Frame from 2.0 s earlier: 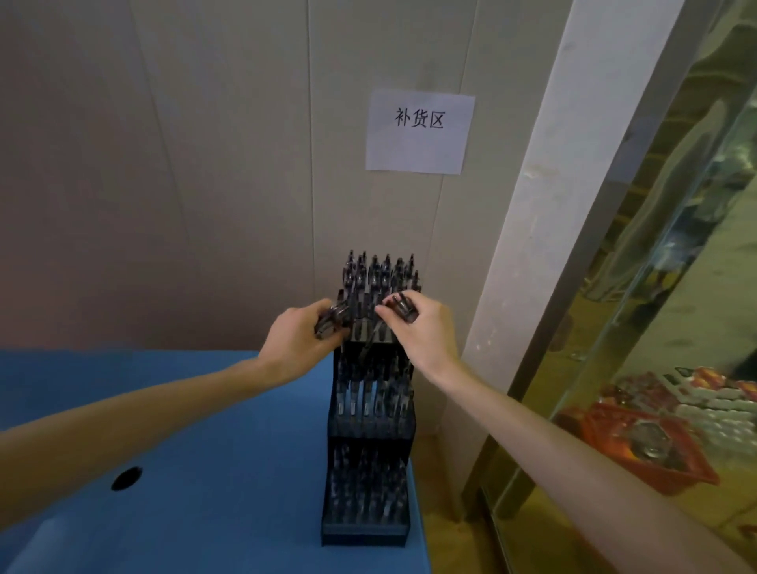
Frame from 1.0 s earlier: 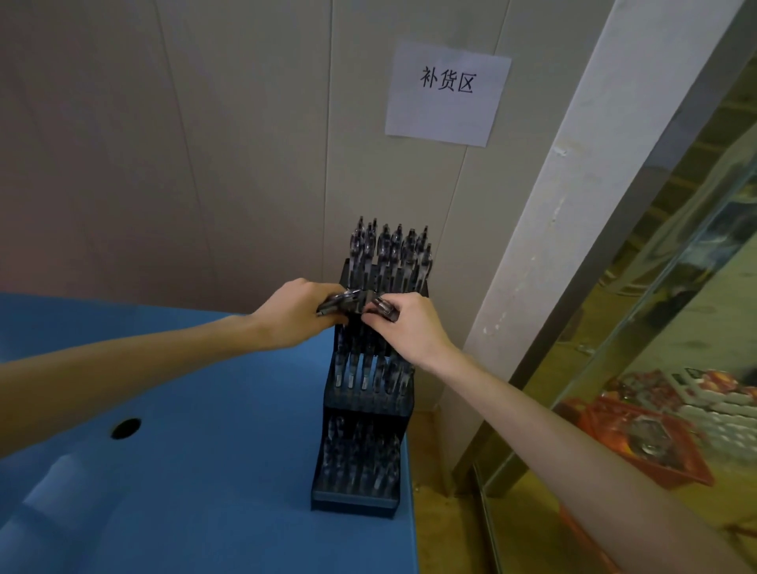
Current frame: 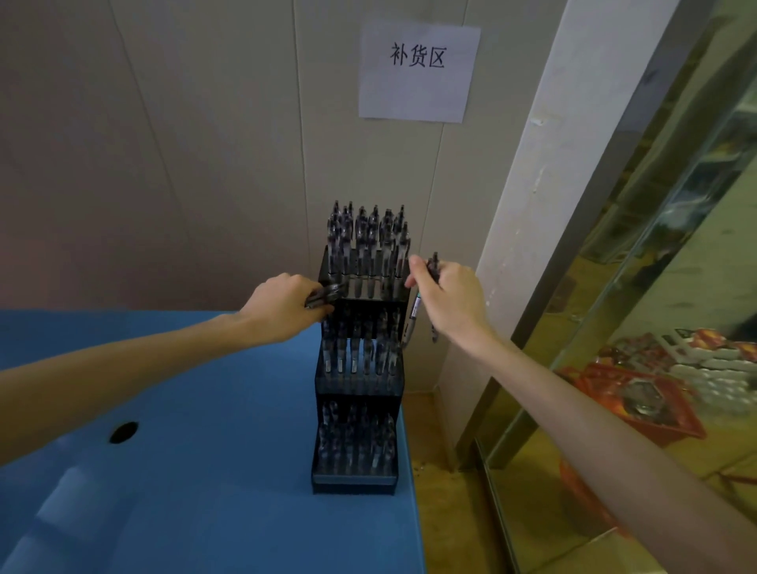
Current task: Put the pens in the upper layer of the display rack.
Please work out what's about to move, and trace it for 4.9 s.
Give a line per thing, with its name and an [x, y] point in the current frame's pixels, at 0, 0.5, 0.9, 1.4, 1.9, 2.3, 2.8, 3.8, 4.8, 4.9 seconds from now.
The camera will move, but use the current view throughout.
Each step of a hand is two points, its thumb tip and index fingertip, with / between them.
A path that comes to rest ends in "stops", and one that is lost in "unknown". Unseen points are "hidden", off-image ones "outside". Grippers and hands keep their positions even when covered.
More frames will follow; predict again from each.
bunch of black gel pens: [324, 295] [320, 276] [324, 282] [330, 294] [328, 295] [324, 293] [330, 250] [318, 266] [295, 204] [293, 193]
bunch of black gel pens: [421, 290] [408, 262] [387, 271] [385, 289] [382, 296] [383, 288] [418, 254] [389, 305] [406, 268] [412, 264]
left hand: [329, 305]/[312, 315] [333, 283]/[298, 299] [339, 287]/[308, 305] [346, 306]/[326, 313] [336, 297]/[311, 310] [334, 292]/[303, 308] [348, 255]/[337, 263] [339, 258]/[329, 277] [325, 211]/[314, 211] [328, 200]/[319, 200]
right hand: [412, 258]/[404, 288] [400, 230]/[405, 254] [370, 263]/[383, 265] [360, 297]/[377, 293] [360, 303]/[372, 299] [362, 288]/[372, 294] [408, 248]/[397, 260] [373, 313]/[381, 316] [403, 237]/[390, 246] [410, 227]/[400, 235]

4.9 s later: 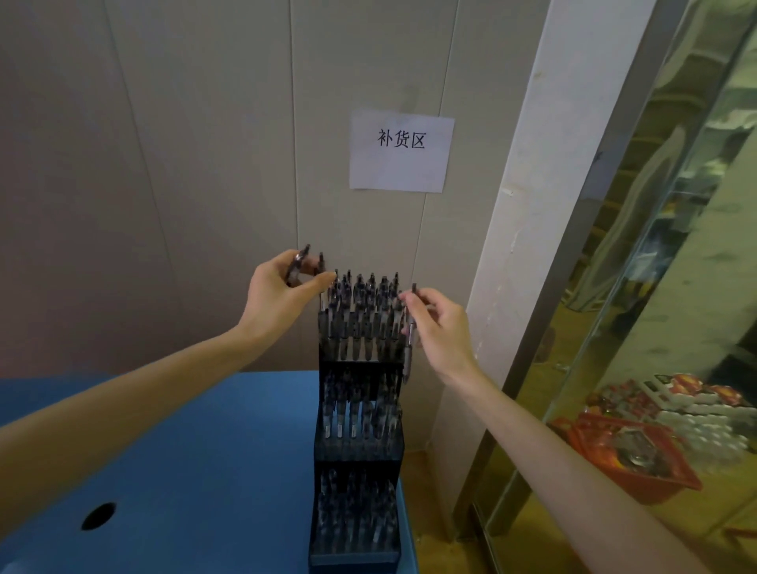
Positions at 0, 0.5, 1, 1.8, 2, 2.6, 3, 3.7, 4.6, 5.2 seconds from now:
bunch of black gel pens: [299, 267] [343, 324] [349, 354] [337, 353] [321, 333] [302, 329] [299, 341] [297, 345] [299, 352] [291, 378]
bunch of black gel pens: [409, 329] [405, 346] [421, 357] [393, 370] [390, 357] [392, 353] [389, 343] [378, 350] [367, 380] [365, 386]
left hand: [331, 273]/[322, 273] [359, 327]/[362, 315] [363, 360]/[367, 347] [354, 358]/[351, 343] [337, 330]/[335, 318] [313, 326]/[318, 312] [309, 338]/[311, 326] [309, 341]/[312, 329] [308, 350]/[312, 340] [304, 379]/[308, 370]
right hand: [406, 295]/[397, 302] [410, 319]/[409, 310] [430, 331]/[431, 321] [398, 357]/[396, 344] [402, 336]/[402, 324] [407, 329]/[407, 318] [398, 325]/[399, 313] [392, 330]/[394, 318] [365, 383]/[367, 371] [368, 386]/[365, 379]

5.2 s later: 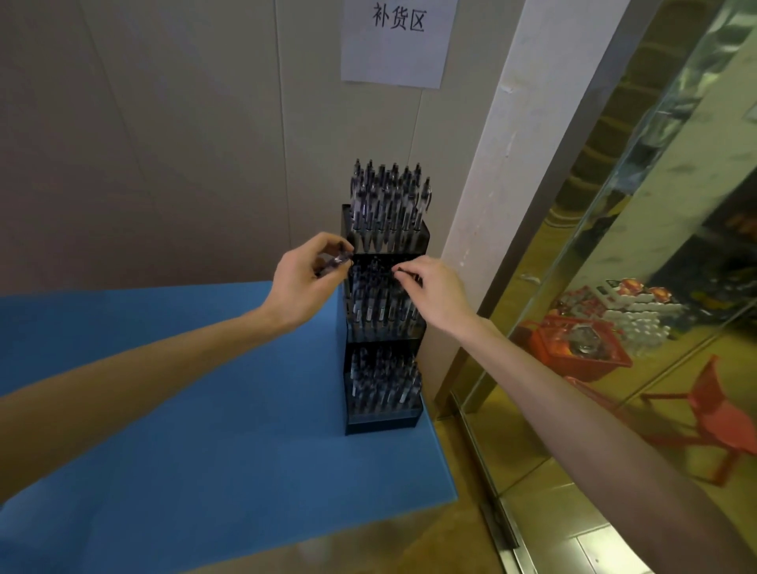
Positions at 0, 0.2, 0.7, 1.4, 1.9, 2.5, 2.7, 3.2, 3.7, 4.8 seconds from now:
bunch of black gel pens: [334, 262] [337, 275] [366, 306] [371, 299] [376, 321] [372, 319] [370, 324] [359, 323] [369, 320] hidden
black gel pen: hidden hidden [386, 340] [450, 317] [432, 328] [421, 340] [413, 344] [404, 347] hidden hidden
left hand: [346, 262]/[349, 254] [352, 275]/[354, 266] [386, 316]/[378, 303] [357, 304]/[369, 307] [371, 327]/[373, 317] [372, 326]/[372, 306] [370, 331]/[370, 311] [360, 329]/[360, 311] [380, 330]/[372, 310] [349, 375]/[353, 367]
right hand: [398, 272]/[392, 268] [399, 271]/[389, 271] [393, 331]/[393, 320] [446, 315]/[459, 301] [434, 324]/[442, 308] [425, 335]/[432, 327] [414, 338]/[420, 331] [401, 340]/[404, 342] [398, 317]/[398, 306] [386, 348]/[388, 338]

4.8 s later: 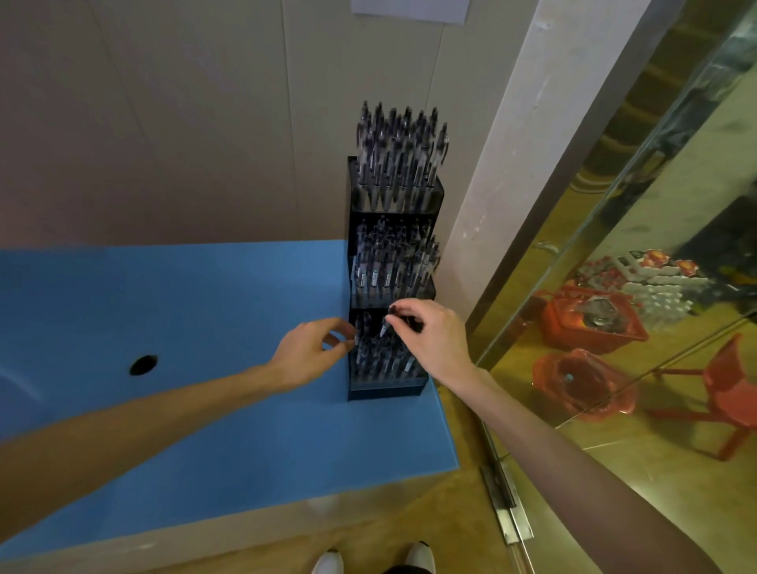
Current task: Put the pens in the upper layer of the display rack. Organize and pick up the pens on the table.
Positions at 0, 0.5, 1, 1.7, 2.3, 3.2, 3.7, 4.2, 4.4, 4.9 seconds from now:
black gel pen: [387, 323] [375, 331] [370, 333] hidden hidden hidden hidden hidden hidden hidden
left hand: [351, 341]/[356, 333] [349, 349]/[355, 341] [333, 344]/[331, 327] [103, 440]/[82, 398] outside outside outside outside outside outside
right hand: [391, 315]/[394, 304] [376, 323]/[377, 311] [372, 324]/[373, 327] [235, 395]/[230, 359] outside outside outside outside outside outside

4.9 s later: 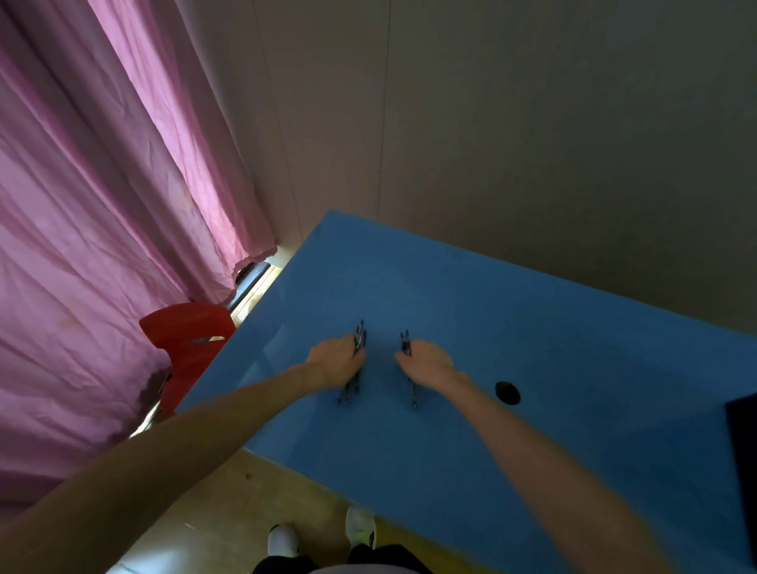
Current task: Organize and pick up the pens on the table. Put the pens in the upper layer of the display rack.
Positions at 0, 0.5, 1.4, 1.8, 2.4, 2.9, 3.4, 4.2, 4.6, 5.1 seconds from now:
bunch of black gel pens: [356, 357] [486, 361] outside outside outside outside outside outside outside outside
bunch of black gel pens: [408, 361] [571, 411] outside outside outside outside outside outside outside outside
left hand: [362, 348]/[348, 357] [503, 344]/[497, 364] outside outside outside outside outside outside outside outside
right hand: [402, 355]/[415, 367] [569, 385]/[580, 427] outside outside outside outside outside outside outside outside

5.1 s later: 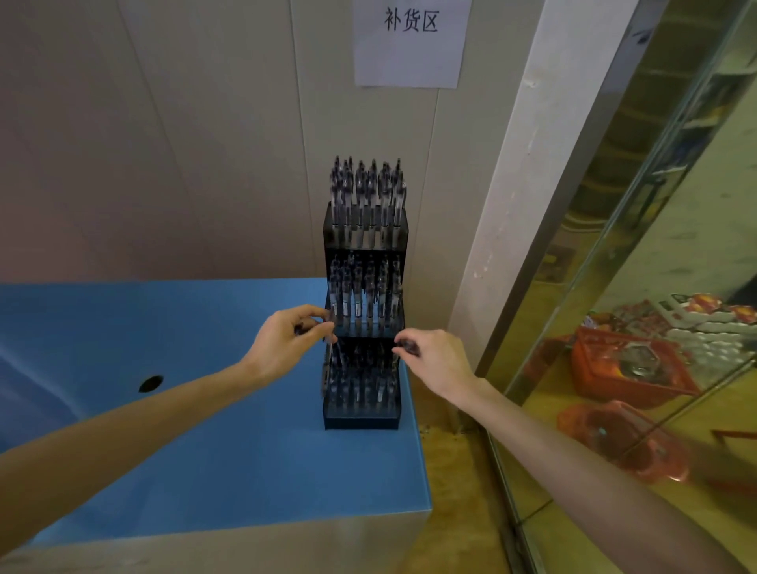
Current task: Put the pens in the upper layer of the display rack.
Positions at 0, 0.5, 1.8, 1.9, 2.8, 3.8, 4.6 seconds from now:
bunch of black gel pens: [317, 327] [309, 340] [326, 351] [326, 351] [310, 344] [332, 264] [305, 229]
bunch of black gel pens: [407, 347] [397, 336] [419, 336] [412, 333] [416, 325] [419, 320] [420, 251]
left hand: [329, 323]/[334, 321] [325, 334]/[320, 328] [331, 351]/[331, 343] [336, 348]/[335, 341] [346, 342]/[339, 344] [330, 273]/[330, 271] [318, 199]/[316, 189]
right hand: [392, 347]/[394, 340] [384, 332]/[380, 328] [402, 330]/[393, 334] [393, 326]/[386, 334] [399, 319]/[391, 325] [422, 279]/[413, 296] [422, 216]/[412, 233]

